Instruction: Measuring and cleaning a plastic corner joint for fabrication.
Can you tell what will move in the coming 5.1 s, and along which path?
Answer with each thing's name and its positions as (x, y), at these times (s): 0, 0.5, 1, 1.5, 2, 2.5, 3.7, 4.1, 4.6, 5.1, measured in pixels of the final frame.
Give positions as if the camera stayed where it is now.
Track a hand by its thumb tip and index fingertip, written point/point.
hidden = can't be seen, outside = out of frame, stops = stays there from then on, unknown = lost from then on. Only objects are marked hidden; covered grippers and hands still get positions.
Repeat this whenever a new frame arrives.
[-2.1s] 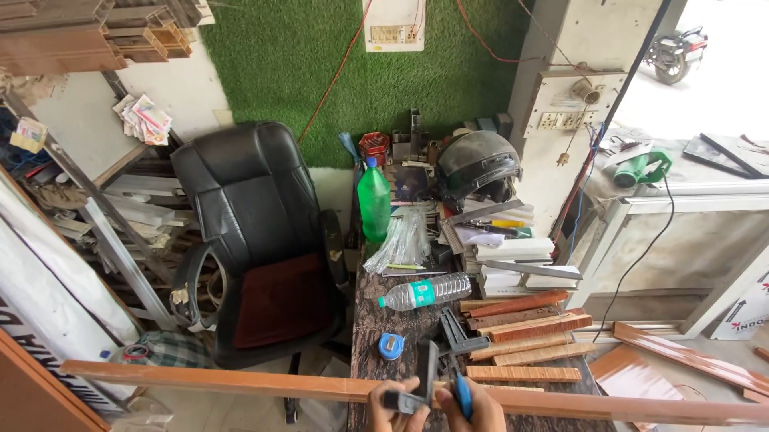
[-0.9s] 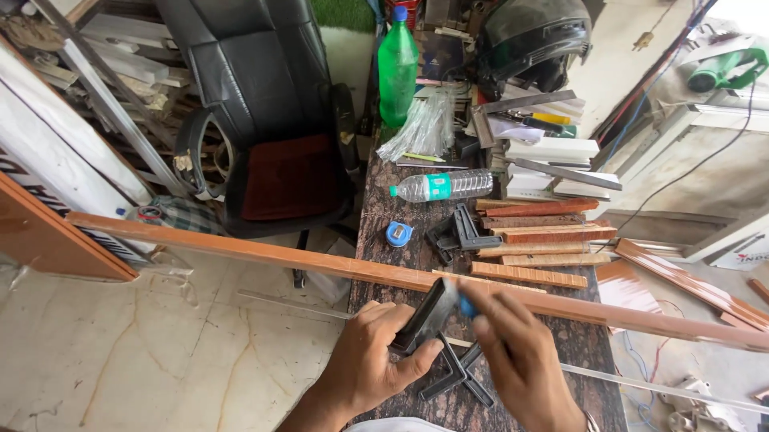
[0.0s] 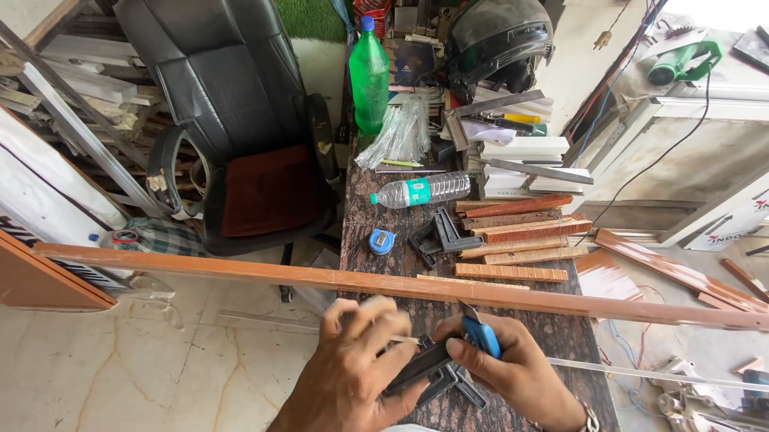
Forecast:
blue utility knife: (481, 335) (428, 365) (397, 351) (372, 422) (415, 363) (427, 376) (480, 334) (466, 326) (523, 364) (530, 402)
black plastic corner joint: (421, 365) (377, 313) (382, 317) (375, 294) (394, 294) (402, 304) (406, 328) (405, 338) (429, 255) (394, 217)
black plastic corner joint: (442, 382) (442, 382) (442, 382) (442, 382) (442, 382) (442, 382) (442, 382) (442, 382) (442, 382) (476, 349)
left hand: (428, 393)/(409, 358) (340, 280)/(379, 286) (360, 283)/(401, 294) (354, 258)/(394, 260) (377, 263)/(415, 271) (393, 270)/(428, 281) (415, 326)/(403, 335) (413, 328)/(405, 340) (429, 262)/(423, 253) (458, 394)/(433, 377)
right hand: (458, 347)/(439, 333) (422, 384)/(412, 361) (407, 352)/(406, 343) (381, 415)/(382, 400) (423, 359)/(414, 339) (436, 370)/(424, 361) (483, 322)/(460, 301) (473, 343)/(468, 302) (522, 348)/(516, 332) (527, 396)/(522, 386)

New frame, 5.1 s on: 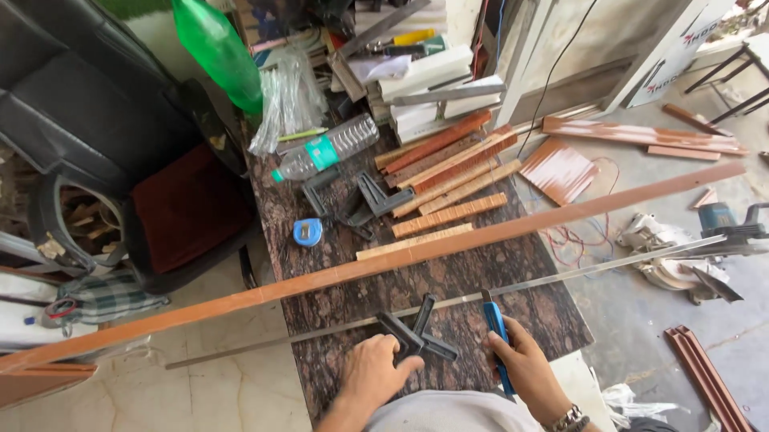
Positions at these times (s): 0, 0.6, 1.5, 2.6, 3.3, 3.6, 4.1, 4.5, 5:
blue utility knife: (497, 340) (381, 389) (472, 284) (331, 421) outside (333, 403) (380, 349) (339, 318) (315, 358)
black plastic corner joint: (406, 337) (328, 399) outside outside outside outside outside outside outside
left hand: (424, 360)/(397, 351) (369, 391)/(367, 372) outside/(346, 414) (234, 413)/(310, 345) outside/(303, 381) outside/(301, 390) (224, 395)/(338, 415) (250, 380)/(301, 375) (222, 395)/(287, 361)
right hand: (492, 336)/(487, 325) (403, 405)/(380, 362) (457, 309)/(452, 273) outside/(330, 386) outside/(338, 402) (354, 411)/(341, 365) (363, 385)/(351, 342) (344, 360)/(333, 323) (347, 389)/(322, 337)

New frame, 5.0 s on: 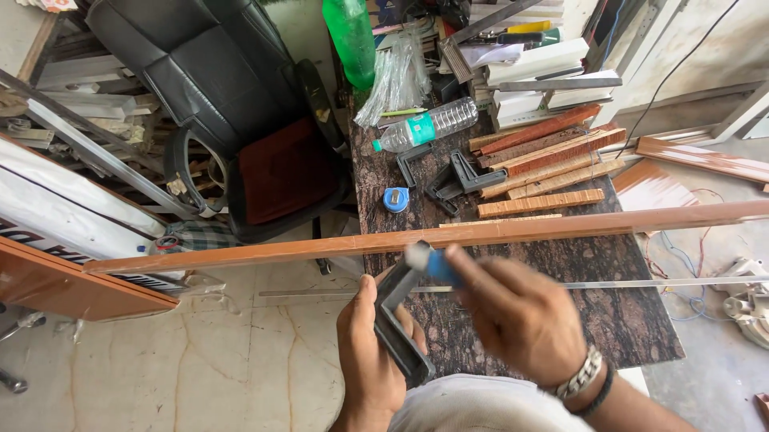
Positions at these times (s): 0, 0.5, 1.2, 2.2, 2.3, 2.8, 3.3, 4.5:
blue utility knife: (439, 266) (457, 313) (463, 272) (486, 290) (483, 290) (480, 293) (474, 301) (470, 298)
black plastic corner joint: (393, 312) (383, 317) (404, 285) (417, 262) (416, 261) (413, 263) (408, 264) (402, 270)
left hand: (359, 280)/(407, 272) (356, 274)/(401, 280) (399, 292)/(430, 278) (453, 303)/(423, 285) (450, 300)/(421, 283) (447, 307)/(417, 300) (442, 308)/(414, 310) (442, 306)/(411, 316)
right hand: (461, 299)/(450, 248) (451, 321)/(435, 306) (461, 303)/(455, 276) (489, 323)/(434, 294) (489, 323)/(434, 292) (480, 325)/(426, 294) (479, 328)/(424, 296) (477, 321)/(421, 286)

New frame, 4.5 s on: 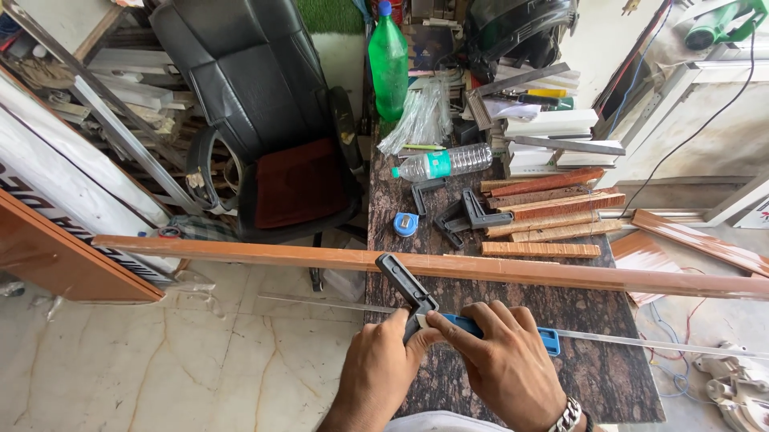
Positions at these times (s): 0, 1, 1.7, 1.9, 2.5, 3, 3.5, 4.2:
blue utility knife: (471, 326) (491, 295) (473, 288) (463, 281) (529, 268) (486, 296) (501, 337) (523, 281)
black plastic corner joint: (411, 290) (412, 271) (433, 298) (426, 292) (430, 312) (432, 341) (430, 336) (437, 364)
left hand: (445, 329)/(413, 336) (417, 275)/(423, 273) (453, 305)/(438, 284) (445, 296)/(433, 284) (444, 321)/(446, 327) (460, 355)/(449, 338) (469, 348)/(444, 353) (474, 376)/(435, 372)
right hand: (475, 350)/(427, 308) (484, 295)/(467, 285) (471, 305)/(466, 251) (463, 298)/(458, 243) (542, 272)/(531, 248) (478, 308)/(480, 271) (500, 358)/(494, 307) (511, 326)/(517, 285)

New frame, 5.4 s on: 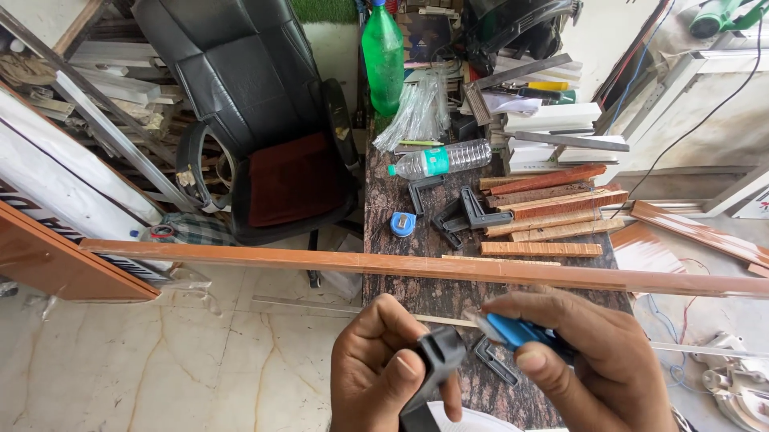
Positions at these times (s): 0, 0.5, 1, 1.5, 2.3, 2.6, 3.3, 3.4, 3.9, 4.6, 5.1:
blue utility knife: (514, 334) (499, 346) (517, 356) (488, 331) (557, 317) (536, 340) (548, 370) (550, 347) (535, 271) (513, 365) (524, 372)
black plastic corner joint: (433, 366) (437, 349) (440, 357) (451, 364) (475, 329) (430, 295) (466, 208) (476, 206) (547, 223) (457, 209) (442, 202)
black plastic corner joint: (490, 360) (490, 360) (490, 360) (490, 360) (490, 360) (490, 360) (490, 360) (490, 360) (490, 360) (499, 349) (480, 338)
left hand: (415, 349)/(416, 345) (409, 326)/(413, 340) (410, 331)/(411, 349) (419, 346)/(417, 359) (457, 375)/(458, 340) (416, 311)/(418, 313) (455, 216)/(451, 214) (466, 217)/(462, 215) (517, 264)/(509, 256) (455, 230)/(447, 222) (456, 309)/(462, 333)
right hand: (519, 353)/(501, 307) (482, 373)/(486, 312) (532, 369)/(506, 312) (493, 339)/(483, 289) (540, 296)/(506, 293) (526, 307)/(510, 303) (550, 372)/(545, 362) (552, 354)/(552, 335) (547, 304)/(544, 250) (505, 374)/(518, 354) (494, 377)/(501, 366)

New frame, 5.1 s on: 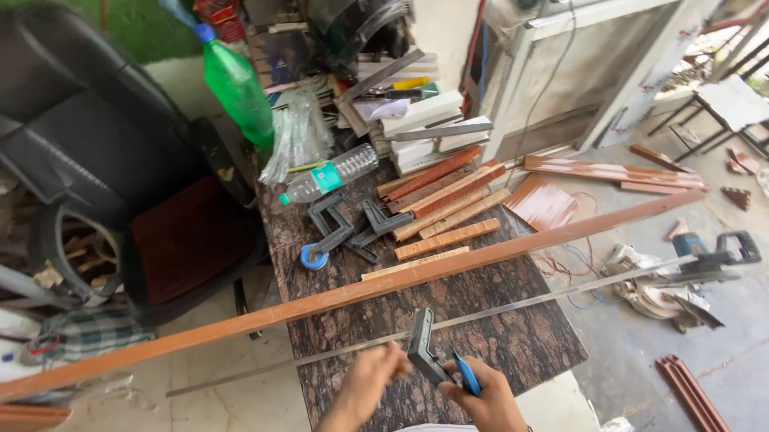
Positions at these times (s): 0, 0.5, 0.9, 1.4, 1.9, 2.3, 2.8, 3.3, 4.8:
blue utility knife: (467, 376) (442, 340) (428, 341) (454, 339) (424, 401) (376, 370) (390, 370) (411, 390) (453, 342)
black plastic corner joint: (423, 352) (400, 328) (387, 359) (404, 383) (355, 343) (361, 350) (366, 353) (388, 347) (380, 358)
left hand: (385, 339)/(400, 359) (399, 363)/(404, 347) (399, 380)/(370, 399) (412, 418)/(367, 407) (304, 317)/(355, 312) (319, 320)/(375, 327) (338, 322)/(390, 325) (370, 317)/(406, 342) (372, 373)/(364, 383)
right hand: (441, 390)/(446, 376) (448, 355)/(444, 314) (428, 365)/(426, 328) (444, 351)/(428, 331) (399, 403)/(395, 365) (385, 372)/(373, 344) (392, 375)/(389, 357) (409, 389)/(395, 361) (469, 338)/(451, 289)

